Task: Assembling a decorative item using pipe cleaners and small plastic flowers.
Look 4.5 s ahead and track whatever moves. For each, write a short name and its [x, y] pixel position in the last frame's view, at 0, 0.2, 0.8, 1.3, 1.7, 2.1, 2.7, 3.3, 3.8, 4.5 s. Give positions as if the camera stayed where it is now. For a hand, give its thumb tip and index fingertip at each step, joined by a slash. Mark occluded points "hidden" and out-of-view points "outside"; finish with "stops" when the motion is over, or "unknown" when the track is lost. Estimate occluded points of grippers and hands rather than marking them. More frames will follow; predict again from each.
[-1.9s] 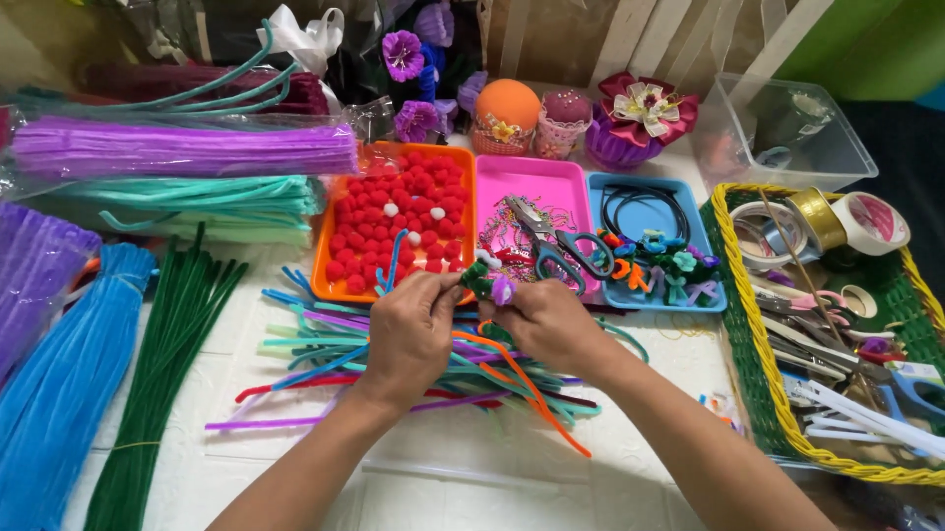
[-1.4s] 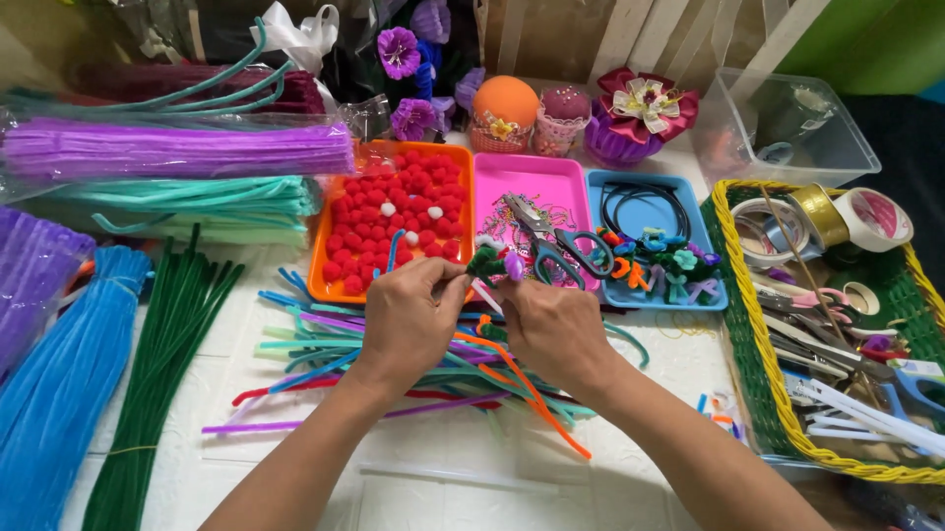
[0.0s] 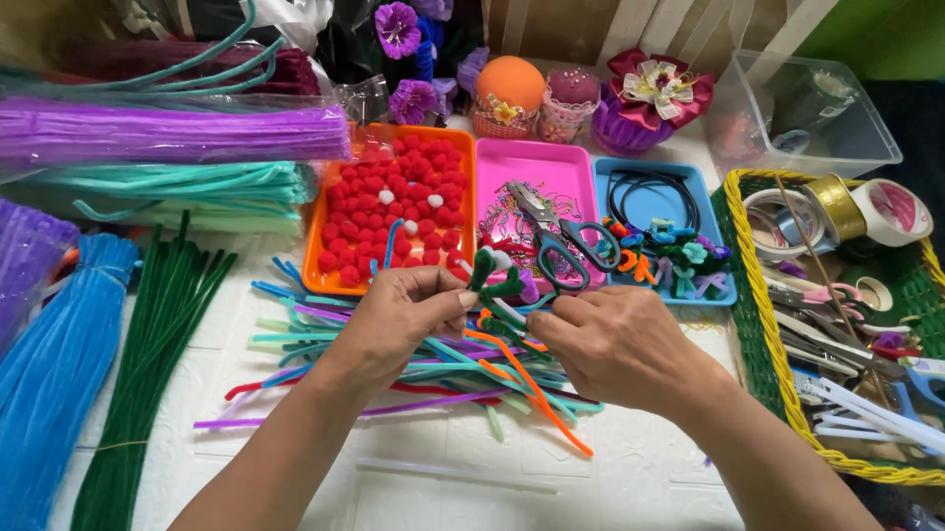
white and purple pipe cleaner flower sprig with green stem: [496, 283] [496, 285] [504, 281] [543, 344] [548, 362] [497, 285] [485, 268] [478, 260] [460, 265] [448, 285]
left hand: [471, 299]/[474, 301] [474, 304]/[475, 308] [486, 301]/[482, 306] [509, 362]/[516, 368] [515, 384]/[520, 391] [477, 307]/[482, 311] [471, 294]/[474, 294] [467, 288]/[475, 289] [450, 281]/[460, 265] [468, 285]/[475, 294]
right hand: [540, 326]/[549, 338] [548, 310]/[549, 318] [575, 297]/[568, 307] [545, 284]/[535, 303] [508, 296]/[487, 308] [528, 280]/[533, 303] [505, 293]/[487, 308] [497, 264]/[485, 281] [493, 298]/[489, 305] [488, 312]/[494, 325]

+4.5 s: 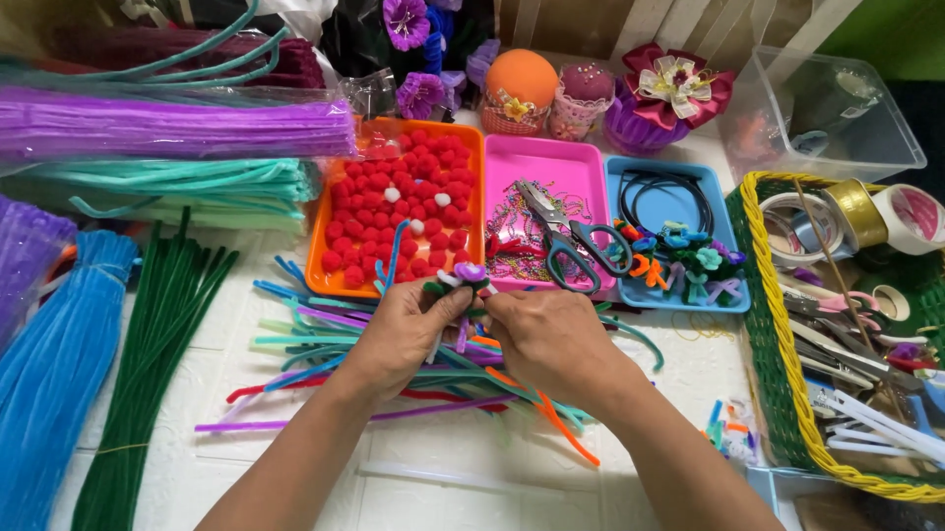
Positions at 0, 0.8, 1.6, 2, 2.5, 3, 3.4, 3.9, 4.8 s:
white and purple pipe cleaner flower sprig with green stem: [455, 288] [458, 280] [456, 284] [460, 276] [455, 275] [472, 271] [484, 280] [485, 281] [487, 273]
left hand: [475, 289]/[483, 298] [486, 302]/[480, 291] [484, 307]/[485, 296] [462, 279]/[471, 266] [427, 281]/[453, 286] [465, 297]/[475, 286] [476, 305]/[474, 296] [475, 306]/[469, 291] [482, 303]/[480, 293]
right hand: [495, 317]/[502, 329] [494, 302]/[493, 314] [497, 303]/[493, 314] [505, 293]/[495, 301] [508, 295]/[494, 301] [517, 297]/[502, 295] [515, 309]/[507, 310] [507, 307]/[508, 324] [498, 300]/[491, 310]

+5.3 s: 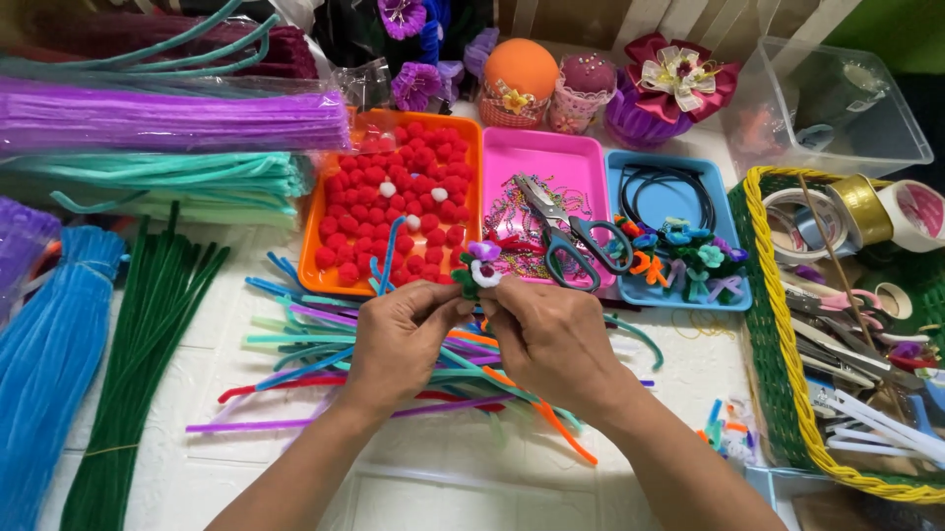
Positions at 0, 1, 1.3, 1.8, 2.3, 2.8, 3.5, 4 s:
white and purple pipe cleaner flower sprig with green stem: [478, 274] [506, 313] [472, 262] [469, 269] [534, 348] [470, 259] [478, 269] [484, 276]
left hand: [471, 301]/[475, 294] [482, 329]/[487, 338] [459, 285]/[462, 292] [437, 282]/[450, 281] [494, 342]/[500, 353] [444, 275]/[448, 276] [473, 313]/[472, 328] [447, 283]/[456, 284]
right hand: [497, 301]/[490, 315] [504, 267]/[484, 293] [503, 290]/[484, 286] [514, 314]/[517, 321] [499, 299]/[504, 309] [480, 290]/[464, 288] [505, 305]/[505, 316] [471, 297]/[470, 320]

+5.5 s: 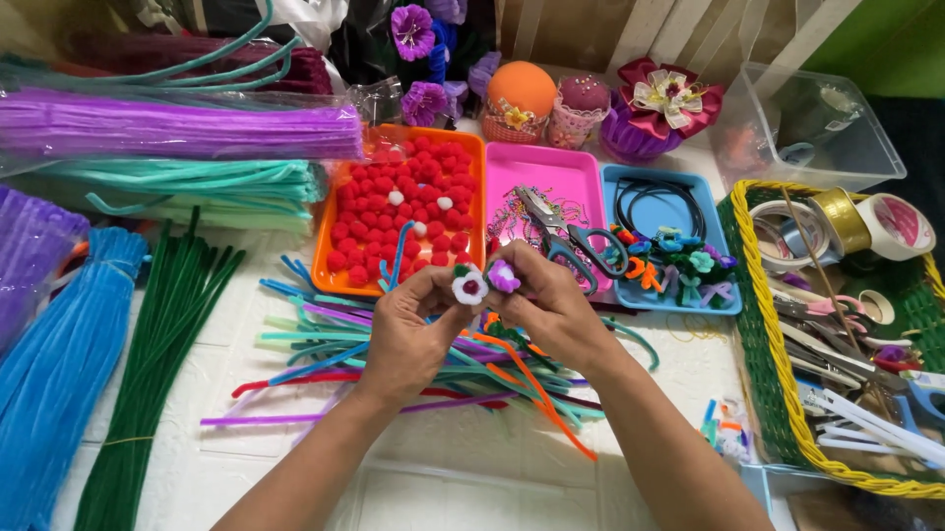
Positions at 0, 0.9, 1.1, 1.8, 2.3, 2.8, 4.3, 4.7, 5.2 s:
white and purple pipe cleaner flower sprig with green stem: [484, 285] [477, 295] [474, 294] [494, 309] [495, 300] [473, 280] [438, 252] [466, 268] [463, 270]
left hand: [484, 301]/[480, 288] [478, 301]/[477, 282] [479, 301]/[478, 280] [482, 306]/[493, 303] [489, 311]/[491, 319] [478, 294]/[478, 283] [444, 273]/[437, 256] [473, 290]/[471, 269] [464, 285]/[475, 281]
right hand: [493, 296]/[483, 278] [505, 299]/[484, 248] [539, 271]/[499, 251] [510, 291]/[494, 281] [510, 287]/[499, 279] [497, 294]/[489, 276] [547, 247]/[529, 246] [493, 294]/[493, 297] [493, 306]/[497, 313]

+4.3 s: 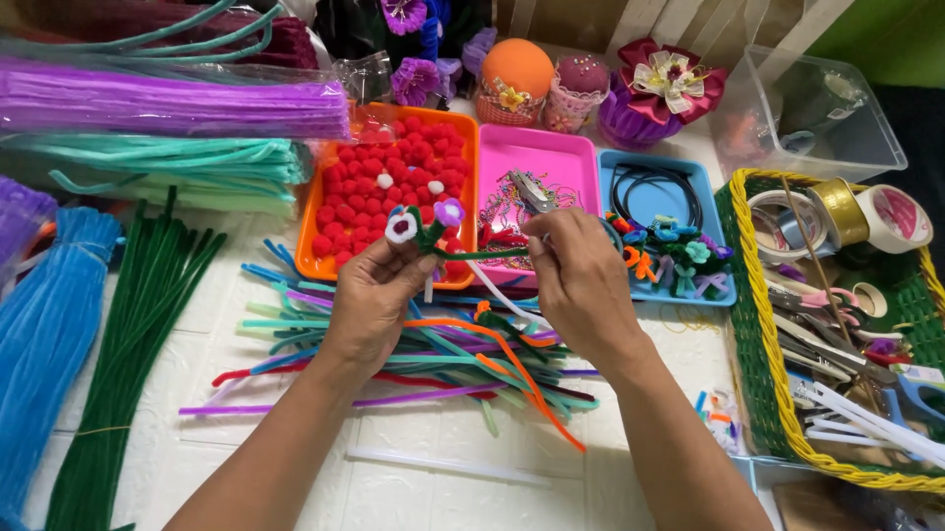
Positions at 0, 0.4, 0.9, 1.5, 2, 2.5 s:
white and purple pipe cleaner flower sprig with green stem: [428, 239] [457, 256] [454, 258] [468, 279] [454, 270] [460, 265]
left hand: [435, 261]/[428, 243] [464, 280]/[463, 257] [455, 273]/[466, 270] [479, 308]/[484, 287] [452, 281]/[453, 286] [462, 282]/[476, 278]
right hand: [542, 236]/[524, 234] [485, 283]/[485, 286] [485, 296]/[489, 303] [487, 301]/[481, 307] [480, 288]/[471, 288] [488, 287]/[473, 293]

